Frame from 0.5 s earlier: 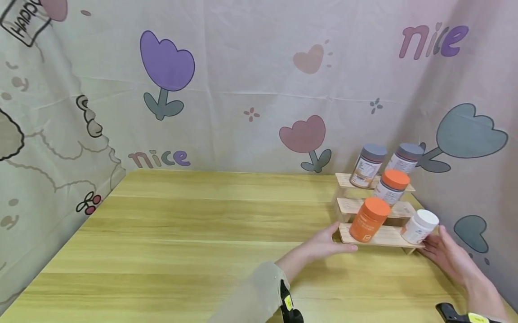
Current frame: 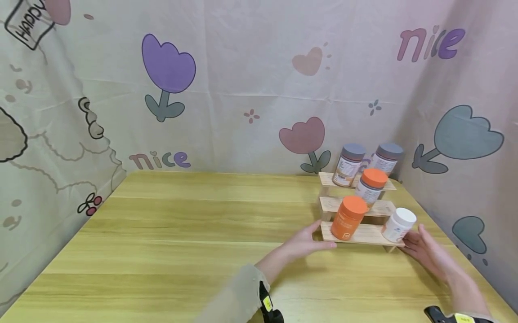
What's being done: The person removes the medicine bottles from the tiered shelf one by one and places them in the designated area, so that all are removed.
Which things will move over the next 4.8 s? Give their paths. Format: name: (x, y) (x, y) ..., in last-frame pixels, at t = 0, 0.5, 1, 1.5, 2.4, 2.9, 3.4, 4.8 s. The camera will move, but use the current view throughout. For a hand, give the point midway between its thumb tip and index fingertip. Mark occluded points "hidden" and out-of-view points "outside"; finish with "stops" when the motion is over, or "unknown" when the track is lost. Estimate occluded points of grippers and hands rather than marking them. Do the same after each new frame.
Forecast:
wooden three-tier shelf: (358, 210) (337, 207) (312, 205) (288, 204) (255, 204) stops
gray-capped medicine bottle: (384, 161) (362, 159) (336, 159) (311, 158) (277, 157) stops
gray-capped medicine bottle: (349, 165) (325, 162) (300, 160) (275, 160) (239, 159) stops
orange-capped bottle with white label: (369, 189) (345, 186) (319, 186) (292, 185) (257, 184) stops
small white medicine bottle: (398, 225) (373, 221) (347, 220) (321, 218) (285, 217) stops
solid orange medicine bottle: (349, 218) (323, 214) (296, 212) (270, 213) (232, 213) stops

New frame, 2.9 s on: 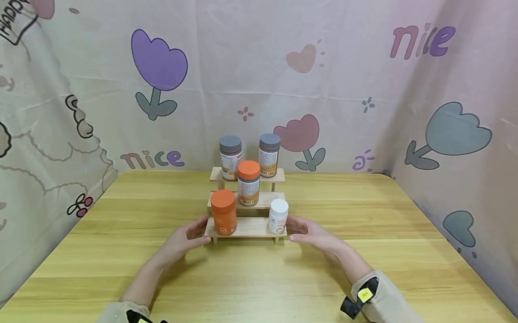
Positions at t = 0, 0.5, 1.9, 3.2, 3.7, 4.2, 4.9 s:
gray-capped medicine bottle: (269, 155) (269, 155) (269, 156) (305, 153) (319, 174) (318, 185) (314, 187)
right hand: (284, 228) (301, 192) (267, 142) (303, 141) (317, 163) (316, 176) (314, 179)

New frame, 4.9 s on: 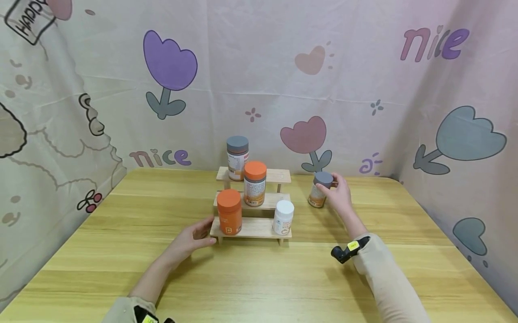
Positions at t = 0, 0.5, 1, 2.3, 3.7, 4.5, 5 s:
gray-capped medicine bottle: (238, 158) (238, 158) (238, 158) (238, 158) (241, 155) (273, 149) (304, 149)
right hand: (321, 181) (323, 179) (326, 162) (253, 135) (234, 142) (269, 135) (303, 134)

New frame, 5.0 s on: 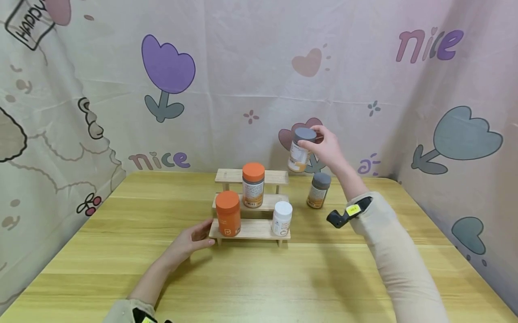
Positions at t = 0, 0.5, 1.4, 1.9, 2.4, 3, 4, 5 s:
gray-capped medicine bottle: (301, 150) (330, 154) (359, 179) (358, 191) (353, 193) stops
right hand: (300, 135) (331, 141) (363, 166) (360, 180) (357, 183) (362, 177) (323, 159) (269, 158)

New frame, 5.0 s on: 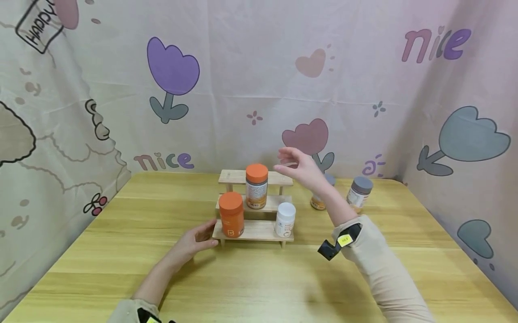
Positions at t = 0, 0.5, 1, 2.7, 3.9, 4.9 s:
orange-capped bottle with white label: (257, 187) (257, 186) (257, 186) (323, 179) (346, 205) (345, 210)
right hand: (272, 159) (252, 171) (251, 174) (322, 166) (348, 194) (348, 198)

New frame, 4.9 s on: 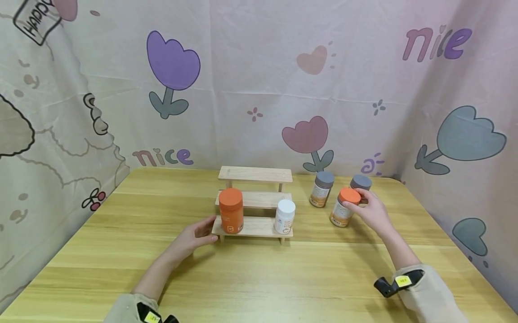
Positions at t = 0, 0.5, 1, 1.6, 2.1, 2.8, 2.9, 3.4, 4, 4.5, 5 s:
small white medicine bottle: (284, 216) (284, 216) (284, 216) (284, 216) (284, 216) (284, 216) (284, 216) (292, 215) (308, 216) (326, 219) (335, 226)
right hand: (348, 196) (350, 187) (336, 174) (302, 181) (286, 198) (280, 210) (280, 211) (288, 210) (306, 210) (325, 213) (334, 220)

